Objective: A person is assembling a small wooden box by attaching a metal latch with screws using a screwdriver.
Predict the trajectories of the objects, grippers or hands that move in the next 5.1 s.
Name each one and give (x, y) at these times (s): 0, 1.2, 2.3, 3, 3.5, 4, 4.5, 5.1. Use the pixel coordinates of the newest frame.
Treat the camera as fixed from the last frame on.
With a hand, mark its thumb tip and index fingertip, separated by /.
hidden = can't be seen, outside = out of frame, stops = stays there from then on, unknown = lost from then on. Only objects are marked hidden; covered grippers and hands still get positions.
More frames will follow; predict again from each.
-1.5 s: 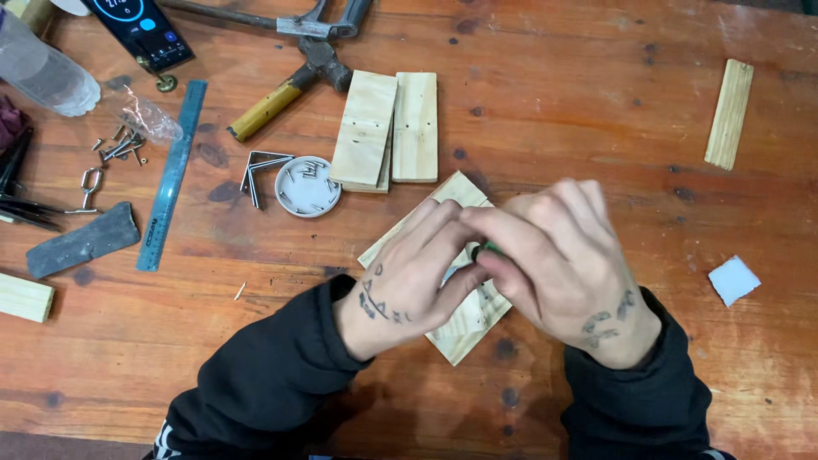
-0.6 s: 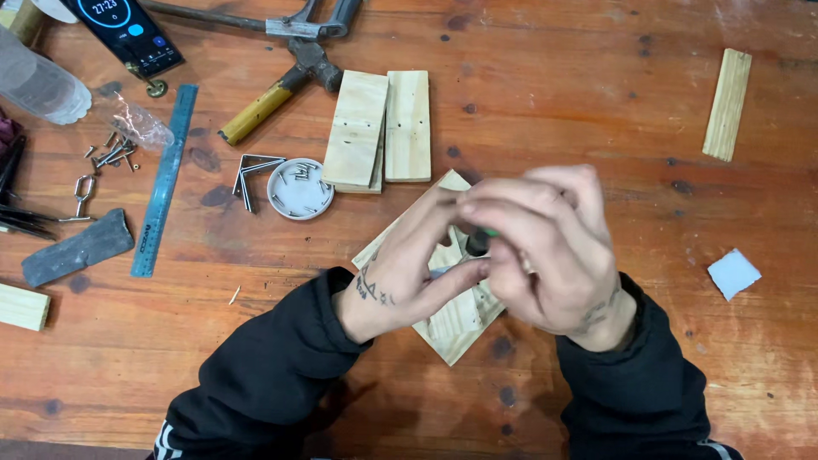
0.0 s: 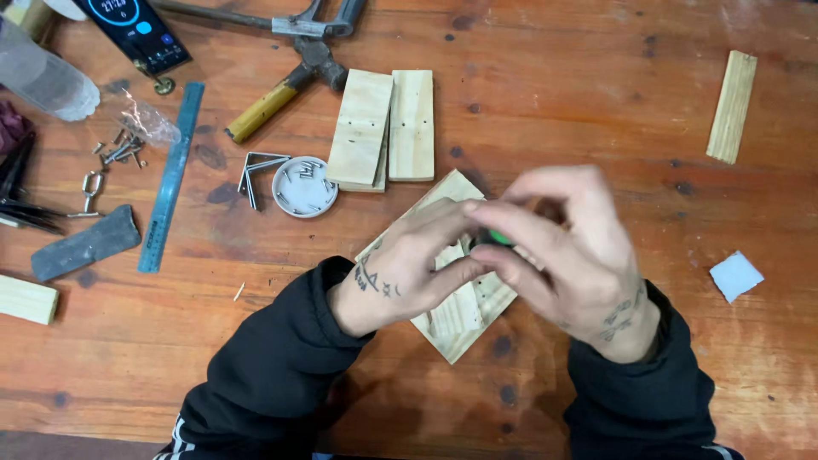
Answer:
green and black screwdriver: (492, 238) (487, 237) (505, 236) (474, 223) (457, 236) (469, 233) (479, 227) (474, 235)
left hand: (488, 260)/(493, 224) (458, 248)/(469, 234) (483, 262)/(475, 256) (475, 246)/(461, 235) (467, 244)/(449, 225) (471, 243)/(444, 231) (471, 245)/(457, 219) (475, 257)/(471, 221)
right hand: (478, 245)/(476, 199) (440, 259)/(456, 206) (465, 228)/(480, 197) (467, 231)/(471, 175) (466, 243)/(452, 196) (448, 241)/(458, 201) (448, 241)/(466, 190) (481, 237)/(466, 197)

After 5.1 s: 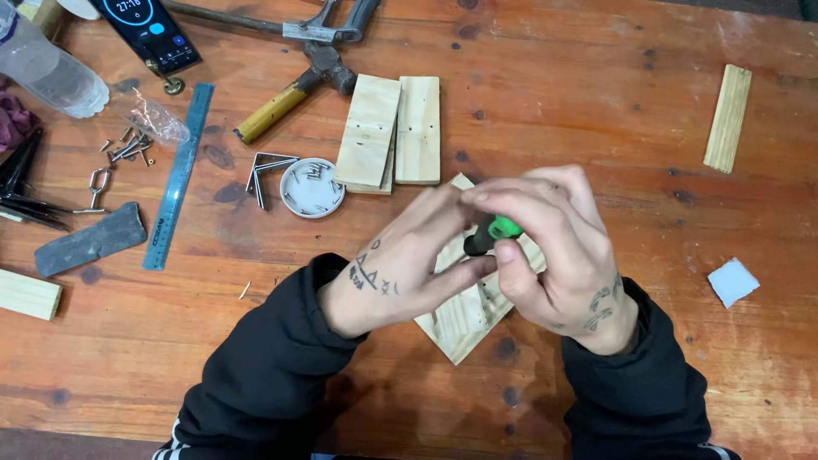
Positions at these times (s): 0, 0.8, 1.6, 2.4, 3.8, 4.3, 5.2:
green and black screwdriver: (488, 235) (485, 227) (507, 257) (529, 231) (518, 216) (520, 226) (514, 233)
left hand: (485, 259)/(482, 223) (487, 257)/(471, 229) (497, 277)/(465, 256) (498, 259)/(508, 222) (490, 248)/(497, 219) (498, 256)/(510, 212) (498, 259)/(481, 242)
right hand: (496, 237)/(481, 198) (463, 249)/(471, 218) (466, 275)/(481, 224) (495, 247)/(523, 187) (468, 237)/(514, 185) (502, 240)/(504, 177) (480, 242)/(502, 185)

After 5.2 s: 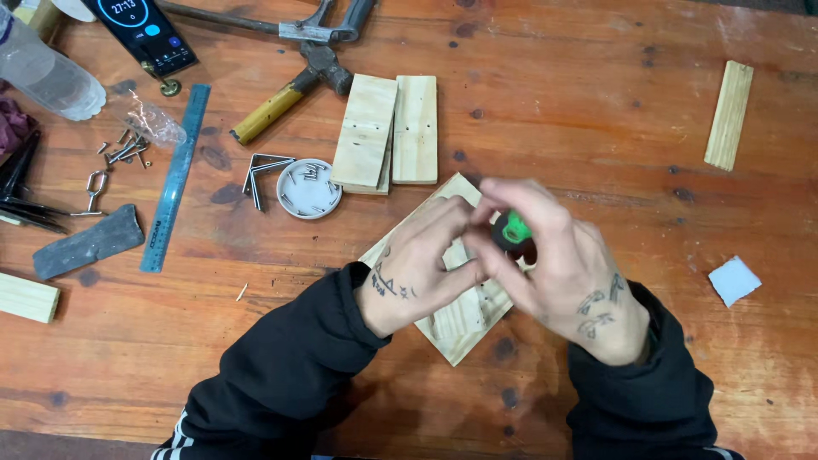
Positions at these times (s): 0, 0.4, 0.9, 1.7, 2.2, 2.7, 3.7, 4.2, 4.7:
green and black screwdriver: (509, 234) (568, 212) (539, 188) (533, 182) (534, 180) (532, 180) (530, 181) (533, 181) (522, 189)
metal corner bracket: (467, 268) (472, 267) (471, 269) (470, 266) (470, 266) (465, 268) (470, 266) (379, 193) (265, 143)
left hand: (493, 259)/(477, 242) (452, 281)/(455, 247) (436, 257)/(443, 270) (459, 247)/(434, 254) (423, 263)/(435, 276) (429, 256)/(437, 266) (460, 269)/(484, 228) (357, 173)/(362, 165) (245, 133)/(227, 145)
right hand: (475, 243)/(495, 186) (564, 187)/(625, 136) (522, 180)/(551, 120) (505, 183)/(522, 139) (503, 183)/(522, 137) (503, 184)/(522, 138) (506, 181)/(524, 134) (513, 180)/(533, 130) (509, 180)/(525, 131)

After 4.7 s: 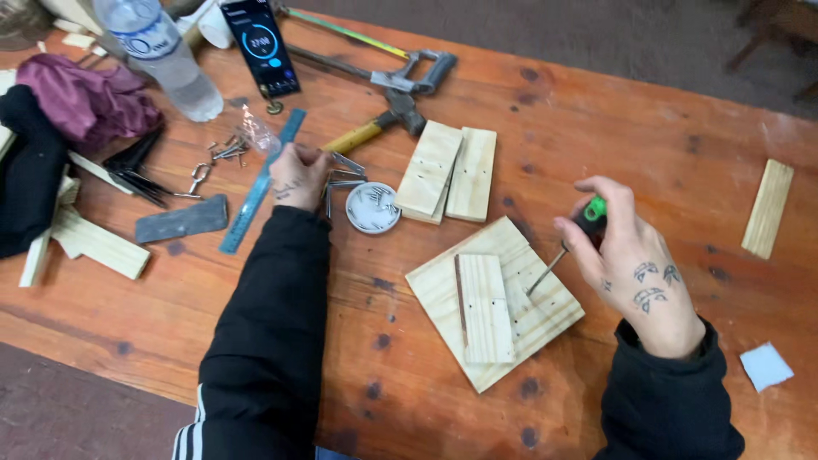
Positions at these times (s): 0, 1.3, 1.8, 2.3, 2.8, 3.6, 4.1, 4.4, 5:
green and black screwdriver: (578, 233) (645, 251) (612, 267) (618, 275) stops
metal corner bracket: (343, 164) (338, 182) stops
square wooden board: (506, 299) (509, 300) (523, 295) (523, 297) (532, 329) (497, 319) stops
small wooden plank with dark edge: (484, 308) (484, 308) (484, 308) (484, 308) (484, 308) (519, 264) (482, 164) stops
left hand: (326, 153)/(309, 160) (431, 318)/(434, 269) (434, 271)/(433, 262) (450, 296)/(449, 288) (466, 329)/(455, 325) (474, 350)/(470, 339) (448, 290)/(446, 282) (422, 219)/(427, 189) (426, 217)/(429, 194)
right hand: (563, 227)/(584, 187) (655, 272)/(689, 275) (615, 301)/(624, 292) (568, 343)/(571, 332) (541, 366)/(558, 327) (508, 306)/(504, 298) (461, 200)/(465, 193) (453, 216)/(463, 186) (458, 209)/(465, 182)

